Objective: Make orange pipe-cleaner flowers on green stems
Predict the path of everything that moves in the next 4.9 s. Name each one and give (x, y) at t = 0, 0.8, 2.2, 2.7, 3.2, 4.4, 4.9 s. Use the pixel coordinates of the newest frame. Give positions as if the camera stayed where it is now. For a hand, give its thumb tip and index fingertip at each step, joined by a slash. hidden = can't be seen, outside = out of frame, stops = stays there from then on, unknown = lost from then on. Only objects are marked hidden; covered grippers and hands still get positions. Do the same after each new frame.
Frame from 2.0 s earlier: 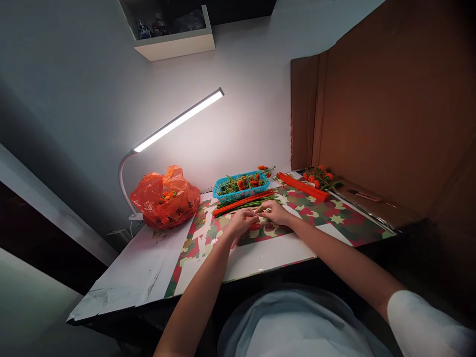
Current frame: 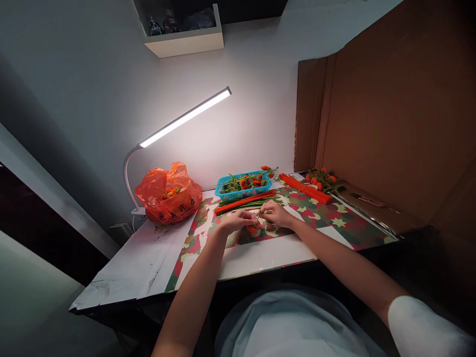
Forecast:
orange pipe-cleaner flower: (254, 229) (254, 215) (256, 215) (254, 229) (255, 218) (253, 217) (250, 229)

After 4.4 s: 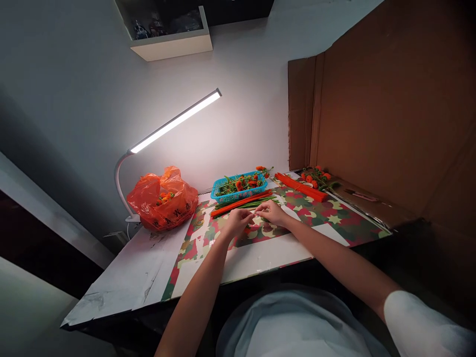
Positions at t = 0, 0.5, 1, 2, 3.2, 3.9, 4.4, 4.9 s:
orange pipe-cleaner flower: (250, 218) (247, 231) hidden hidden (244, 223) (247, 215) (256, 210) (248, 206)
pale green floral tape roll: (267, 226) (267, 226) (263, 223) (254, 219) hidden (265, 231) (267, 226) hidden
left hand: (256, 215)/(255, 222) (256, 215)/(255, 223) (253, 218)/(251, 220) (236, 191)/(236, 196) (243, 203)/(243, 207) (246, 207)/(246, 210) (252, 213)/(249, 206) (248, 208)/(246, 206)
right hand: (255, 213)/(254, 214) (255, 215)/(253, 216) (252, 216)/(255, 221) (249, 226)/(249, 220) (247, 211)/(246, 217) (243, 218)/(242, 221) (257, 198)/(254, 203) (252, 204)/(256, 201)

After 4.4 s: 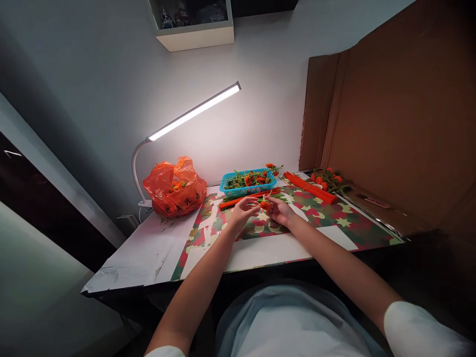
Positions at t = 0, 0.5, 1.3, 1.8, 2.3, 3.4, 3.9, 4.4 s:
left hand: (260, 208)/(258, 202) (257, 203)/(255, 201) stops
right hand: (266, 194)/(262, 199) (261, 199)/(264, 197) stops

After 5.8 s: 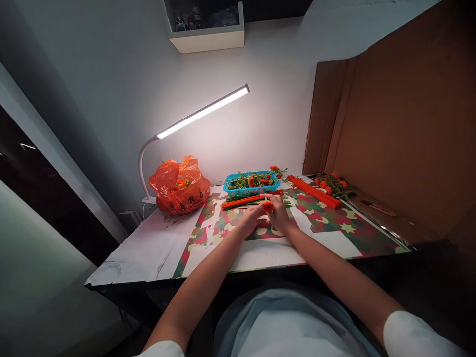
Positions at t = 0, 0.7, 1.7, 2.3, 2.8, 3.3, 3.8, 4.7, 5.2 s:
orange pipe-cleaner flower: (268, 207) (256, 208) (256, 206) (258, 209) (258, 207) (225, 194) hidden hidden hidden
pale green floral tape roll: hidden (274, 211) hidden hidden hidden (269, 207) (266, 211) stops
left hand: (265, 202)/(267, 206) (268, 207)/(269, 212) (255, 198)/(258, 205) (262, 203)/(260, 205) (261, 204)/(260, 203) (221, 188)/(223, 188) (182, 179)/(183, 179) (235, 203)/(235, 208) (234, 194)/(236, 199)
right hand: (264, 204)/(259, 199) (253, 217)/(258, 224) unknown

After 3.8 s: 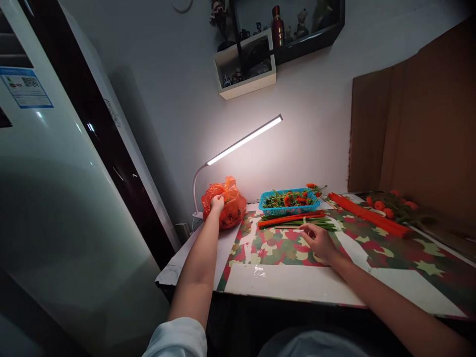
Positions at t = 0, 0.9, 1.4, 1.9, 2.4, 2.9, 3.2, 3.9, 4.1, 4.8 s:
pale green floral tape roll: (306, 232) (304, 231) (304, 233) (304, 234) (304, 236) (304, 237) (303, 237) (317, 231) (319, 231) hidden
orange pipe cleaner: hidden hidden hidden hidden hidden (289, 203) (284, 190) (303, 234) (304, 231) (308, 251)
orange pipe cleaner: hidden hidden hidden hidden hidden (289, 204) (285, 191) (303, 236) (308, 235) (313, 252)
left hand: (225, 196)/(225, 196) (271, 220)/(272, 225) (270, 212)/(272, 216) (267, 212)/(268, 215) (265, 211)/(268, 213) (268, 219)/(265, 214) (269, 208)/(265, 210) (301, 252)/(292, 262) (300, 248)/(293, 260) (312, 267)/(307, 283)
right hand: (302, 231)/(299, 231) (301, 234)/(297, 235) (300, 235)/(296, 237) (300, 238)/(296, 240) (300, 239)/(296, 241) (300, 241)/(296, 243) (297, 239)/(294, 240) (318, 214)/(315, 219) (330, 212)/(316, 214) (309, 217)/(308, 221)

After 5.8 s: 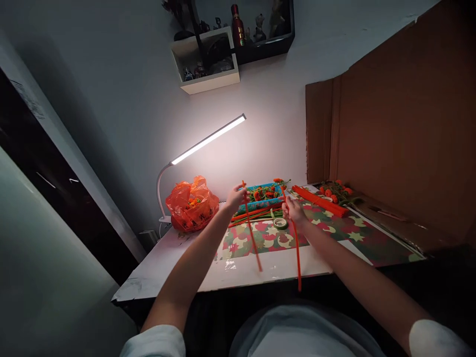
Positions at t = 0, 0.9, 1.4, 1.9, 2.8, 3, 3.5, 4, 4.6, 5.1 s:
pale green floral tape roll: (280, 222) (284, 239) stops
orange pipe cleaner: (251, 230) (230, 243) (229, 243) (229, 242) (228, 242) (227, 243) (228, 228) (231, 230) (232, 237) (233, 234)
orange pipe cleaner: (297, 243) (314, 236) (315, 236) (316, 238) (320, 242) (317, 234) (313, 230) stops
left hand: (247, 189)/(248, 185) (265, 218)/(264, 218) (266, 219)/(265, 221) (267, 219)/(265, 221) (268, 224)/(265, 227) (267, 223)/(264, 227) (267, 222)/(268, 227) (268, 222)/(269, 225) (268, 226)/(265, 228) (267, 223)/(270, 223)
right hand: (284, 193)/(280, 200) (269, 220)/(270, 225) (268, 221)/(270, 226) (266, 220)/(270, 223) (265, 225)/(271, 227) (265, 225)/(271, 227) (267, 214)/(271, 228) (268, 219)/(275, 225) stops

